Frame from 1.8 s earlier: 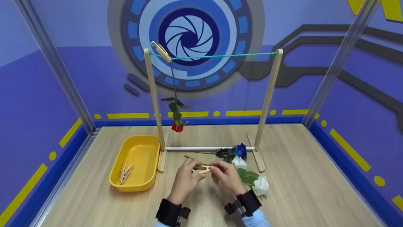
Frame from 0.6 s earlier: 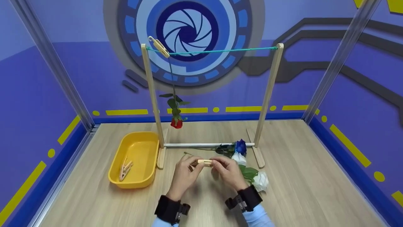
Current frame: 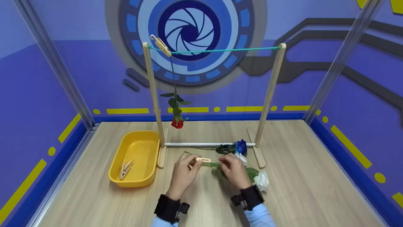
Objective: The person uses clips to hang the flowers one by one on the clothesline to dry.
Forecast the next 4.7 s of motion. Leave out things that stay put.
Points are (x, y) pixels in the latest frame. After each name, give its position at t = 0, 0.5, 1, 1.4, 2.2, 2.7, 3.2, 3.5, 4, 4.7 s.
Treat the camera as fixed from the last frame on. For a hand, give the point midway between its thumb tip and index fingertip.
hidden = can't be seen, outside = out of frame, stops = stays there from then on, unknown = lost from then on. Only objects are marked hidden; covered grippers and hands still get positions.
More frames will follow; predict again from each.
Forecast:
beige clothes clip: (203, 160) (203, 161) (203, 161) (203, 162) (201, 159) (188, 152) (187, 151) (190, 152) stops
white rose with shorter stem: (226, 163) (226, 164) (226, 165) (226, 167) (230, 158) (224, 162) (219, 178) (218, 181) (216, 186) (218, 178)
left hand: (205, 160) (205, 161) (205, 162) (205, 162) (202, 159) (189, 153) (188, 152) (191, 153) stops
right hand: (221, 164) (219, 169) (221, 172) (225, 170) (232, 158) (222, 163) (221, 179) (220, 181) (222, 185) (224, 179)

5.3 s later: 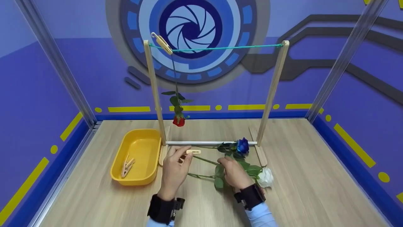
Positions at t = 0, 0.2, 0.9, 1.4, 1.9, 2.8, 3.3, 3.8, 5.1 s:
beige clothes clip: (193, 152) (192, 152) (193, 152) (187, 154) (186, 151) (192, 120) (193, 100) (189, 82) (188, 45)
white rose with shorter stem: (219, 178) (219, 178) (220, 176) (220, 173) (217, 167) (211, 153) (210, 133) (207, 117) (203, 97)
left hand: (194, 152) (194, 152) (194, 152) (192, 153) (189, 149) (196, 119) (196, 100) (192, 83) (189, 43)
right hand: (225, 168) (220, 165) (212, 177) (213, 171) (215, 165) (212, 143) (211, 123) (208, 108) (204, 86)

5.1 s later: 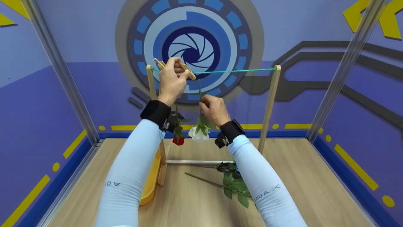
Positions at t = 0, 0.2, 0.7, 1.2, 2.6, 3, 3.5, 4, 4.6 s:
white rose with shorter stem: (201, 117) (202, 115) (200, 112) (198, 109) (195, 110) stops
left hand: (188, 68) (188, 64) (187, 60) (188, 62) (186, 69) (186, 67) (181, 76) (184, 106) (192, 148)
right hand: (202, 106) (202, 105) (201, 100) (198, 99) (196, 99) (196, 100) (201, 106) (212, 129) (217, 154)

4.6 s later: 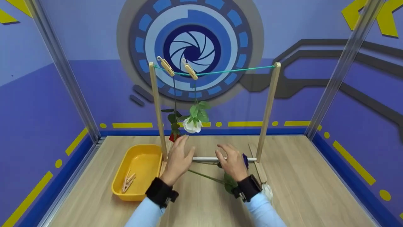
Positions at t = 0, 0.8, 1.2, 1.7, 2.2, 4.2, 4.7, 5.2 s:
beige clothes clip: (128, 181) (128, 181) (128, 181) (128, 181) (128, 181) hidden hidden (185, 172)
left hand: (194, 144) (201, 171) (200, 174) (195, 174) (185, 172) unknown
right hand: (218, 150) (219, 174) (217, 178) (209, 181) (199, 180) (177, 179) (181, 179) (193, 175)

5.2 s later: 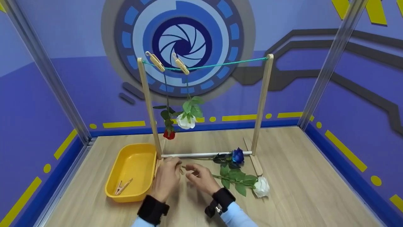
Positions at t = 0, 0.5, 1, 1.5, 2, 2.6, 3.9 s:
beige clothes clip: (181, 170) (195, 173) (199, 175) (201, 175) (198, 177) (199, 175) (193, 171)
left hand: (184, 166) (193, 171) (200, 176) (203, 176) (206, 177) (202, 176) (197, 172)
right hand: (188, 172) (199, 175) (202, 176) (204, 176) (206, 176) (207, 173) (218, 177)

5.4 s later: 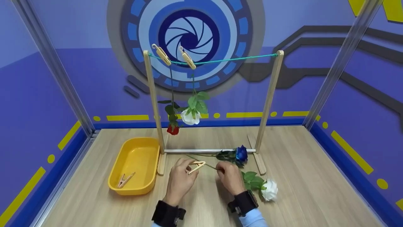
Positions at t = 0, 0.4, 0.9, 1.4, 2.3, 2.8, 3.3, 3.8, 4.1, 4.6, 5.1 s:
beige clothes clip: (196, 166) (196, 166) (198, 167) (197, 164) (199, 143) (201, 119) (205, 102) (209, 86) (207, 75) (207, 65) (205, 59)
white rose with longer stem: (240, 177) (240, 175) (241, 173) (239, 170) (232, 158) (227, 147) (225, 138) (227, 130) (227, 128) (225, 127) (224, 118)
left hand: (199, 168) (199, 168) (200, 168) (200, 167) (202, 144) (205, 121) (208, 102) (212, 87) (210, 76) (210, 68) (206, 60)
right hand: (220, 172) (221, 166) (222, 163) (225, 157) (224, 140) (224, 132) (223, 123) (225, 118) (225, 115) (224, 114) (222, 106)

